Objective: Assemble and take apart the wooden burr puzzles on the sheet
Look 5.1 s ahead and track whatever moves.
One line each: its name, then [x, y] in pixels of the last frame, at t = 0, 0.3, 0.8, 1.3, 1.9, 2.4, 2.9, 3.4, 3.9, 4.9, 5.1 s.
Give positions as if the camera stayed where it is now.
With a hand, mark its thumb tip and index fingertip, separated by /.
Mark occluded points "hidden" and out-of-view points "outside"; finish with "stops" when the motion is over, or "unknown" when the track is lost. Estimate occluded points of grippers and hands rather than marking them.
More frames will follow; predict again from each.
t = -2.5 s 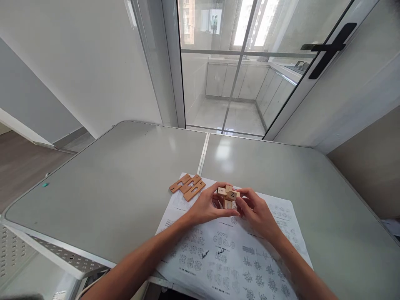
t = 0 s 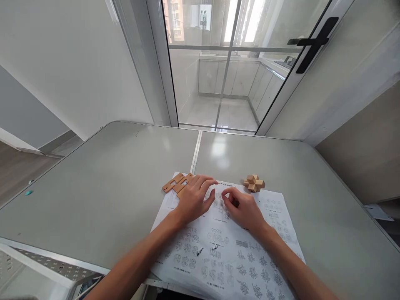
flat brown wooden puzzle slat: [173, 182] [173, 182] [168, 185] [179, 183] hidden hidden [196, 181] [200, 180] [191, 178] [195, 177] [198, 177]
flat wooden slat with side notch: [183, 182] [186, 180] [192, 177] [203, 186] [204, 189] [204, 190] [204, 191] [203, 196] stops
flat wooden slat with closed slot: hidden hidden [194, 183] [202, 194] [202, 198] [203, 199] [204, 200] [206, 206] [206, 206] [207, 216] [207, 215]
left hand: [213, 189]/[218, 185] [202, 181]/[202, 171] [200, 180]/[193, 168] [213, 196]/[209, 176] [197, 177]/[196, 175] [200, 178]/[196, 185] [204, 180]/[198, 184] [205, 179]/[209, 174] [193, 168]/[202, 172] [198, 169]/[201, 178] [202, 172]/[204, 181]
right hand: [225, 197]/[223, 199] [226, 190]/[226, 191] [236, 185]/[236, 184] [235, 184]/[235, 186] [236, 183]/[235, 185] [234, 184]/[233, 187] [226, 195]/[225, 196] [220, 207]/[218, 200] [216, 215]/[209, 202] [211, 220]/[214, 215] [213, 216]/[216, 216]

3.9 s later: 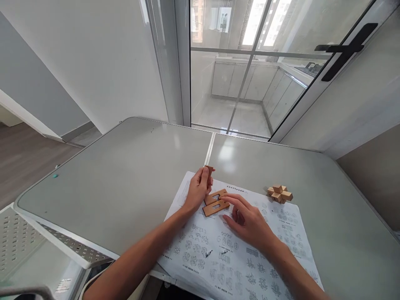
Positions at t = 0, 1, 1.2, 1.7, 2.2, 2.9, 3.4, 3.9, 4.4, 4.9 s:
flat brown wooden puzzle slat: [209, 177] [213, 176] [218, 176] [226, 176] [232, 187] [234, 189] [234, 189] [233, 190] stops
flat wooden slat with closed slot: [216, 207] [217, 217] [217, 216] [238, 189] [244, 184] [245, 186] [245, 186] [243, 187] [240, 189] [239, 190]
left hand: [208, 167]/[215, 172] [212, 169]/[213, 178] [217, 172]/[217, 181] [221, 176]/[222, 183] [226, 185]/[231, 191] [227, 187]/[232, 191] [229, 187]/[233, 192] [229, 187]/[232, 192] [230, 188]/[231, 194] [230, 189]/[230, 196]
right hand: [226, 216]/[220, 203] [221, 221]/[224, 216] [223, 218]/[226, 218] [245, 194]/[238, 193] [247, 193]/[238, 188] [245, 195]/[241, 180] [246, 197]/[243, 180] [244, 198]/[240, 181] [241, 202]/[239, 182] [240, 203]/[238, 183]

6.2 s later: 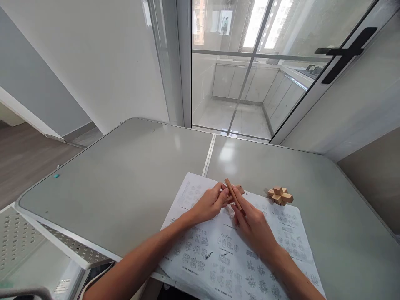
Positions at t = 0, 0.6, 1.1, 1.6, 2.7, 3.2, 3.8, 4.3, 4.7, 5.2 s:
flat brown wooden puzzle slat: [234, 193] [235, 193] [227, 183] [227, 182] [226, 177] [223, 174] [228, 178] [234, 189] stops
flat wooden slat with side notch: hidden hidden [223, 195] [222, 197] [223, 205] [228, 206] [238, 192] [245, 186] stops
flat wooden slat with closed slot: [234, 194] [234, 194] [227, 184] [226, 183] [226, 179] [223, 176] [224, 176] [236, 195] hidden hidden
left hand: [231, 190]/[228, 198] [231, 190]/[233, 196] [225, 182]/[223, 186] [223, 181]/[220, 180] [223, 180]/[220, 178] [222, 179]/[220, 179] [225, 183]/[224, 183] [231, 198]/[234, 193] [229, 196]/[231, 196] [226, 198]/[230, 197]
right hand: [235, 207]/[230, 187] [237, 206]/[232, 186] [235, 204]/[236, 186] [227, 212]/[221, 196] [225, 211]/[221, 204] [229, 208]/[232, 215] [245, 197]/[244, 205] [251, 193]/[244, 195] stops

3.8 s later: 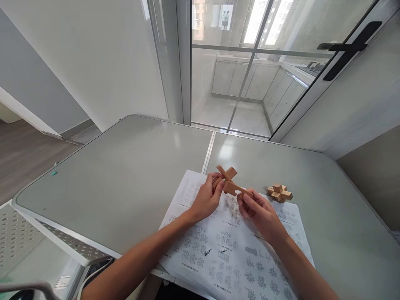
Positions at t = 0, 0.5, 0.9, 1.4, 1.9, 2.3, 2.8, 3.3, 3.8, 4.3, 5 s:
flat brown wooden puzzle slat: [227, 176] [233, 187] [234, 189] [234, 189] [233, 190] [236, 189] [239, 193] [241, 202] [242, 206] [241, 210] [241, 206]
flat wooden slat with side notch: [238, 190] [244, 184] [242, 184] [242, 183] [240, 185] [256, 177] [256, 194] [252, 201] [252, 207] [252, 212] [250, 210]
flat wooden slat with closed slot: [223, 173] [235, 193] hidden hidden hidden hidden hidden hidden hidden hidden hidden
left hand: [224, 181]/[223, 180] [230, 195]/[233, 190] [228, 194]/[230, 193] [225, 195]/[230, 195] [226, 195]/[230, 195] [227, 196]/[232, 195] [230, 201]/[236, 198] [232, 208]/[240, 203] [232, 210]/[240, 208] [233, 212]/[241, 210] [231, 210]/[239, 207]
right hand: [245, 195]/[243, 203] [250, 191]/[243, 193] [250, 191]/[243, 192] [249, 190]/[242, 195] [249, 191]/[242, 198] [260, 186]/[252, 186] [265, 187]/[261, 202] [260, 191]/[257, 202] [256, 195]/[256, 207] [251, 196]/[247, 206] [254, 197]/[248, 203]

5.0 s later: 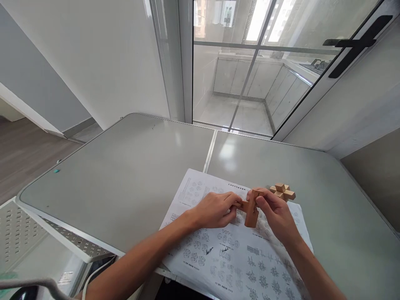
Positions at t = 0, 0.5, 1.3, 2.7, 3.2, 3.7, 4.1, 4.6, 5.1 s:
left hand: [233, 209]/[241, 206] [233, 208]/[241, 207] [234, 208]/[241, 205] [234, 208]/[240, 204] [234, 208]/[240, 204] [234, 208]/[240, 204] [234, 208]/[240, 204] [234, 208]/[241, 204] [239, 214]/[240, 195]
right hand: [257, 196]/[250, 202] [257, 196]/[252, 202] [258, 195]/[252, 198] [256, 192]/[250, 199] [256, 191]/[250, 198] [254, 194]/[249, 197] [253, 191]/[248, 200] [249, 192]/[246, 200] [247, 193]/[242, 199]

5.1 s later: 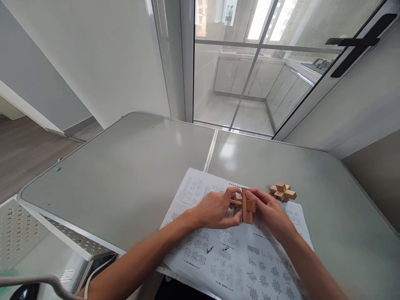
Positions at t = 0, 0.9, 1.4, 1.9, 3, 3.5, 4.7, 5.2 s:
flat brown wooden puzzle slat: [238, 203] [251, 205] [251, 205] [249, 206] [245, 204] [235, 200] [235, 200] [237, 198]
left hand: [240, 214]/[241, 194] [242, 205]/[247, 194] [249, 217]/[246, 195] [252, 220]/[246, 195] [247, 221]/[247, 195] [246, 215]/[242, 198] [243, 209]/[242, 183] [238, 206]/[243, 181]
right hand: [247, 192]/[242, 198] [249, 191]/[246, 200] [248, 192]/[245, 200] [247, 192]/[245, 201] [248, 192]/[247, 201] [244, 192]/[242, 201] [246, 191]/[243, 193] [248, 190]/[243, 189]

